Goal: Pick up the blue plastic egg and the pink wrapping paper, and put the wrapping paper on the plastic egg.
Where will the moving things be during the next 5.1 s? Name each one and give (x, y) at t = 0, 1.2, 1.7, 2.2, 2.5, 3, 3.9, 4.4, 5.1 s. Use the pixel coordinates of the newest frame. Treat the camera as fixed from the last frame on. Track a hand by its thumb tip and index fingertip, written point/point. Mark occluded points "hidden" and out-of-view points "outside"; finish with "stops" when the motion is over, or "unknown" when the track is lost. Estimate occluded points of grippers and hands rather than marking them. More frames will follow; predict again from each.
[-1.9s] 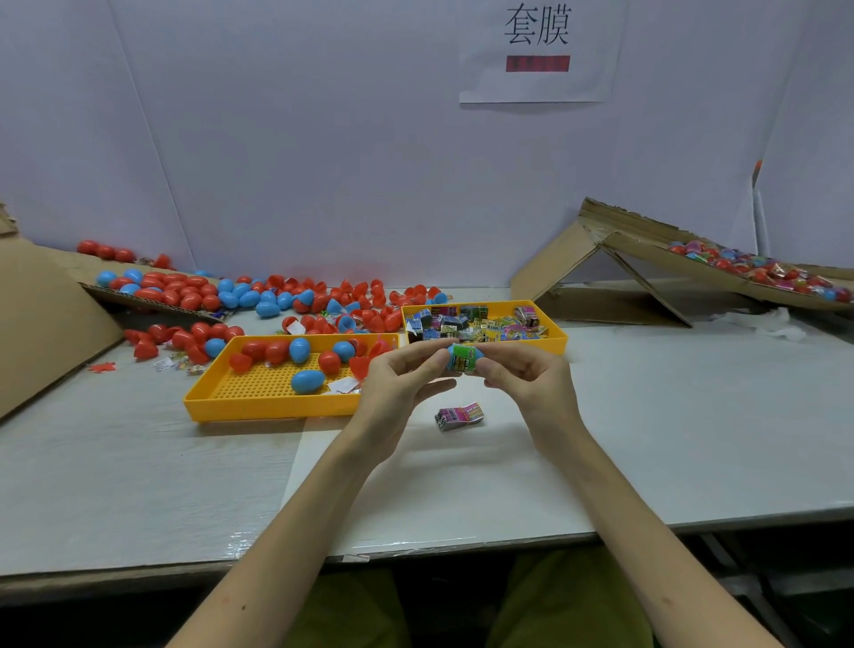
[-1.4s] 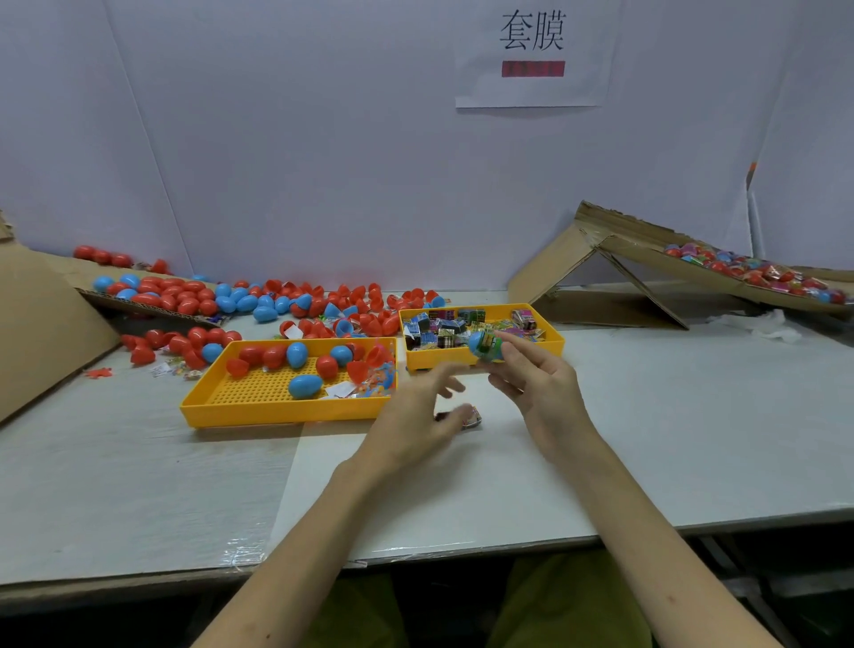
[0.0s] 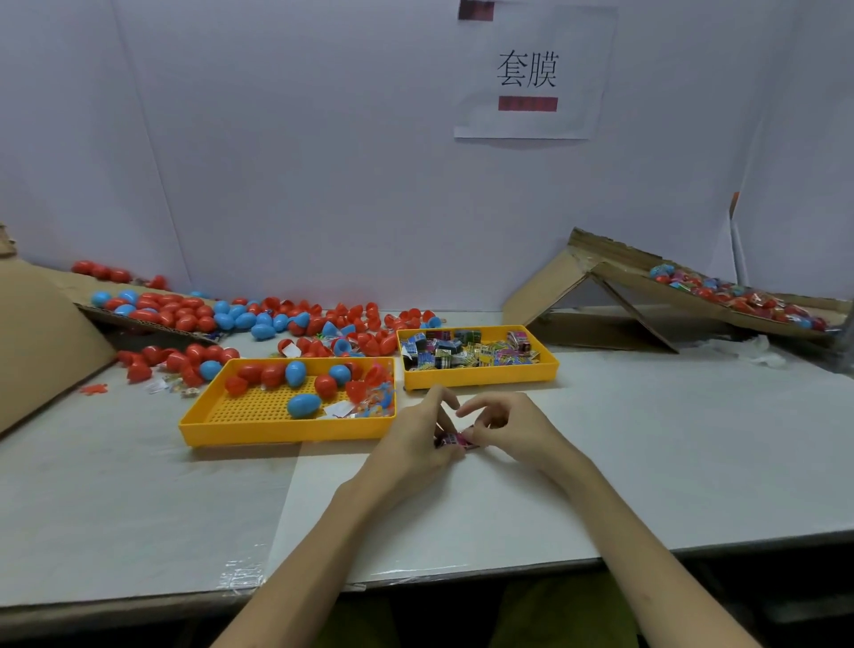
pink wrapper sleeve: (459, 438) (469, 409) (471, 405) (464, 396) (463, 400) (467, 402) (460, 408) (458, 411) (457, 394)
left hand: (463, 448)/(458, 407) (479, 418)/(466, 404) (473, 414)/(465, 411) (457, 397)/(458, 409) (454, 399)/(458, 408) (469, 407)/(463, 412) (452, 404)/(445, 400) (440, 396)/(444, 392) (397, 364)/(398, 362)
right hand: (464, 432)/(457, 416) (476, 399)/(475, 385) (476, 403)/(472, 385) (469, 404)/(467, 383) (457, 411)/(459, 390) (471, 398)/(467, 399) (469, 406)/(462, 405) (463, 405)/(450, 410) (471, 396)/(456, 388)

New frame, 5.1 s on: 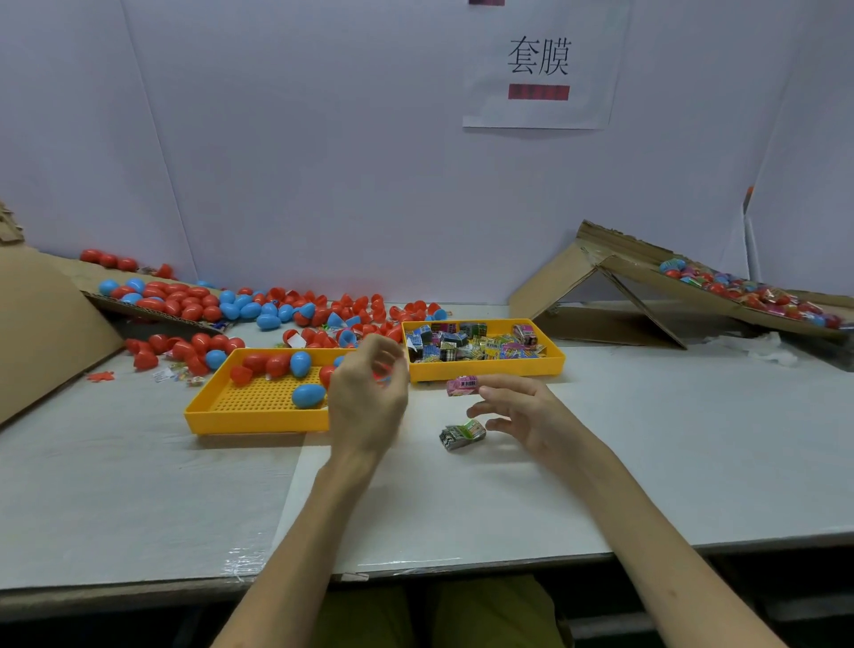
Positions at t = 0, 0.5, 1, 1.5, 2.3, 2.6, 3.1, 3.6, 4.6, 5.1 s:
pink wrapper sleeve: (463, 386) (474, 374) (474, 375) (478, 372) (478, 373) (474, 376) (473, 390) stops
blue plastic egg: (308, 395) (319, 393) (359, 324) (442, 371) (448, 377) (447, 378) (452, 391) stops
left hand: (403, 355)/(404, 354) (316, 384)/(308, 371) (353, 320)/(350, 307) (443, 367)/(443, 351) (455, 376)/(449, 354) (457, 378)/(453, 356) (464, 396)/(464, 368) (464, 399)/(465, 375) stops
right hand: (476, 389)/(462, 380) (480, 381)/(473, 370) (482, 381)/(472, 371) (484, 380)/(475, 365) (484, 378)/(473, 367) (481, 380)/(468, 370) (480, 382)/(474, 383) (476, 381)/(473, 368) (474, 390)/(471, 387) (478, 385)/(473, 384)

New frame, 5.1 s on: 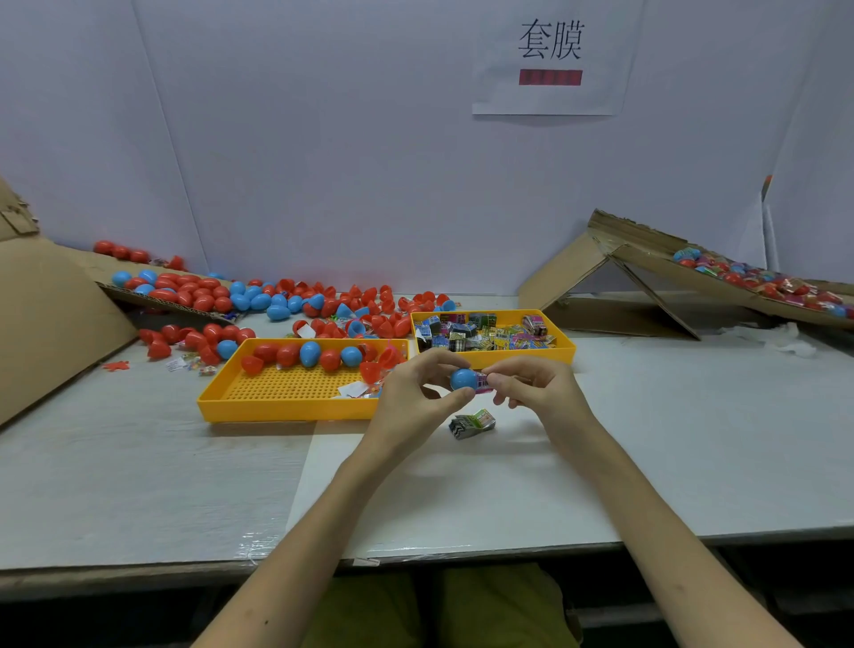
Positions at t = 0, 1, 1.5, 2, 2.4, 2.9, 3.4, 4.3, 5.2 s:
pink wrapper sleeve: (483, 382) (489, 376) (464, 359) (465, 355) (467, 355) (467, 353) (466, 354) (460, 366) (453, 362)
left hand: (475, 385)/(470, 364) (475, 385)/(481, 365) (469, 377)/(460, 362) (468, 375)/(456, 363) (464, 373)/(457, 364) (465, 375)/(461, 364) (461, 358)/(474, 359) (458, 356)/(462, 343) (448, 357)/(460, 344)
right hand: (488, 374)/(483, 373) (486, 374)/(492, 361) (462, 391)/(470, 361) (475, 384)/(477, 353) (478, 382)/(481, 361) (484, 377)/(483, 354) (471, 382)/(481, 348) (471, 385)/(471, 352) (476, 375)/(481, 350)

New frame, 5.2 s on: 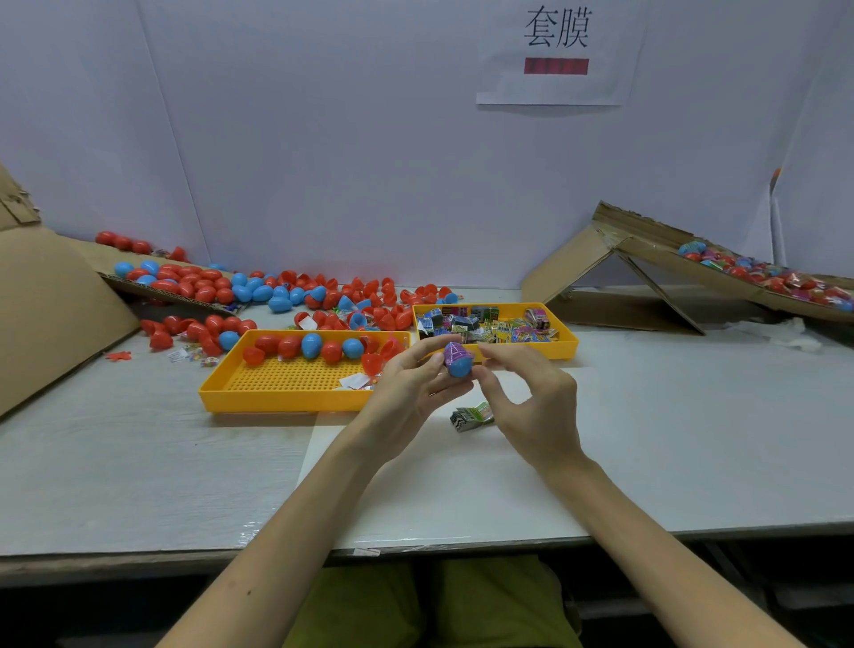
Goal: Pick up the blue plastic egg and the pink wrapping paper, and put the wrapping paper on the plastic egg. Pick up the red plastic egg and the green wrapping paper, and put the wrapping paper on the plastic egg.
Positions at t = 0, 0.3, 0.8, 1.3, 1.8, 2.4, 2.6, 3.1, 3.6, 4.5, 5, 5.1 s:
pink wrapper sleeve: (455, 354) (464, 358) (464, 360) (486, 350) (523, 289) hidden hidden hidden hidden hidden hidden hidden
blue plastic egg: (458, 361) (464, 366) (466, 365) (490, 351) (521, 287) (701, 280) (771, 278) stops
green wrapper sleeve: (472, 415) (472, 415) (472, 415) (472, 415) (472, 415) (477, 409) (474, 409) (482, 411) (496, 401) (481, 385) stops
left hand: (450, 349)/(462, 336) (460, 351)/(472, 339) (475, 371)/(471, 345) (485, 368)/(465, 337) (474, 415)/(483, 388) (477, 416)/(478, 379) (480, 417)/(478, 376) (481, 417)/(479, 379) (479, 417)/(476, 383) (472, 376)/(477, 380) (480, 375)/(472, 390) (481, 375)/(472, 392)
right hand: (478, 367)/(483, 342) (481, 369)/(482, 357) (485, 365)/(487, 363) (484, 362)/(489, 340) (530, 283)/(517, 290) (477, 384)/(479, 390) (471, 402)/(474, 391) (486, 401)/(481, 391) (505, 386)/(498, 379) (485, 380)/(478, 364) (479, 389)/(474, 383) (478, 386)/(475, 383)

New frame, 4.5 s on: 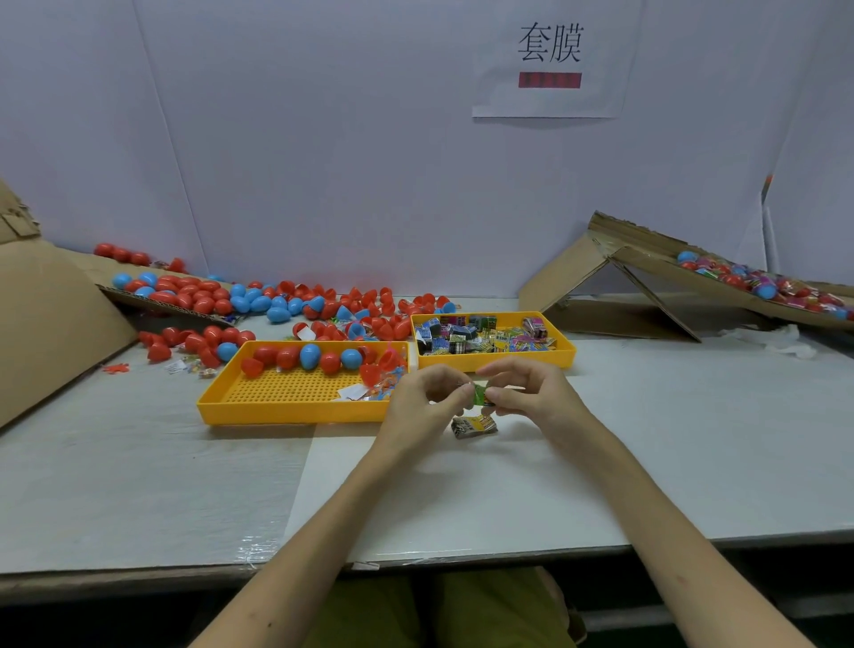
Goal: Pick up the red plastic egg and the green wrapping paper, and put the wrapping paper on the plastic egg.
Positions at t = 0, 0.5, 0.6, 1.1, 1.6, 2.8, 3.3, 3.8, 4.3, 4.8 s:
green wrapper sleeve: (479, 395) (479, 399) (478, 399) (475, 420) (482, 403) (479, 398) (508, 387) (501, 374) (506, 372) (484, 372)
red plastic egg: (330, 363) (330, 363) (330, 363) (330, 363) (330, 363) (330, 363) (330, 363) (371, 354) (422, 342) (458, 374)
left hand: (470, 386)/(475, 390) (478, 385)/(470, 401) (479, 386)/(470, 402) (480, 386)/(471, 407) (478, 381)/(468, 409) (472, 380)/(495, 401) (448, 357)/(458, 402) (341, 360)/(340, 341) (425, 335)/(432, 335) (453, 362)/(461, 358)
right hand: (483, 390)/(476, 374) (477, 399)/(473, 393) (477, 397)/(473, 393) (469, 411)/(465, 421) (478, 387)/(478, 400) (479, 381)/(472, 394) (511, 376)/(523, 386) (503, 360)/(503, 370) (499, 372)/(515, 375) (491, 367)/(483, 378)

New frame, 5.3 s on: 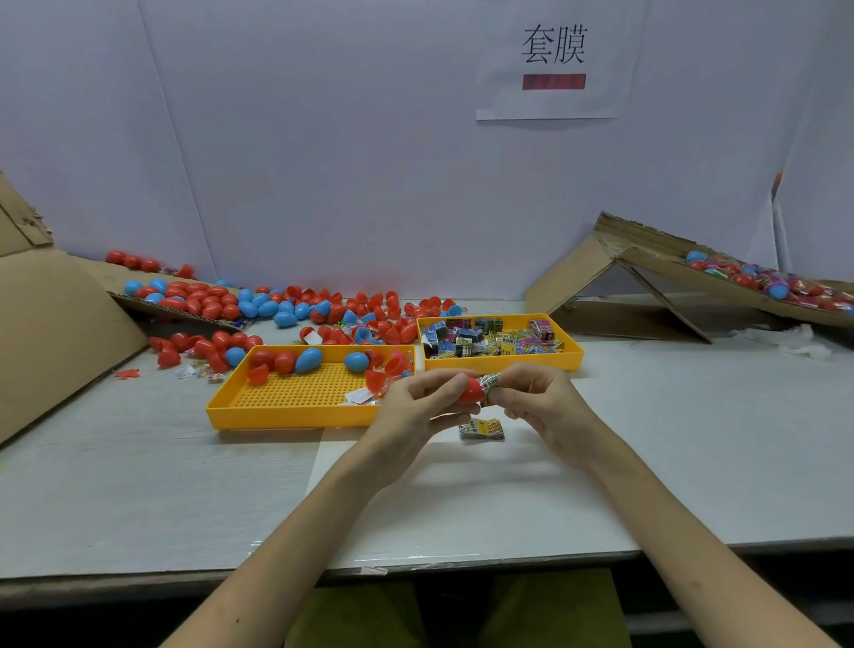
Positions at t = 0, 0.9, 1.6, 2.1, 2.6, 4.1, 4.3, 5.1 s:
green wrapper sleeve: (488, 387) (481, 391) (479, 393) (477, 398) (481, 391) (470, 378) stops
left hand: (466, 375)/(480, 374) (485, 405)/(477, 381) (484, 407)/(474, 379) (482, 414)/(474, 386) (475, 407)/(476, 375) (457, 372)/(469, 373) stops
right hand: (490, 396)/(489, 391) (487, 385)/(483, 392) (483, 389)/(480, 401) (479, 393)/(473, 405) (482, 388)/(485, 392) (466, 409)/(487, 405) (463, 407)/(481, 397) (464, 404)/(480, 399)

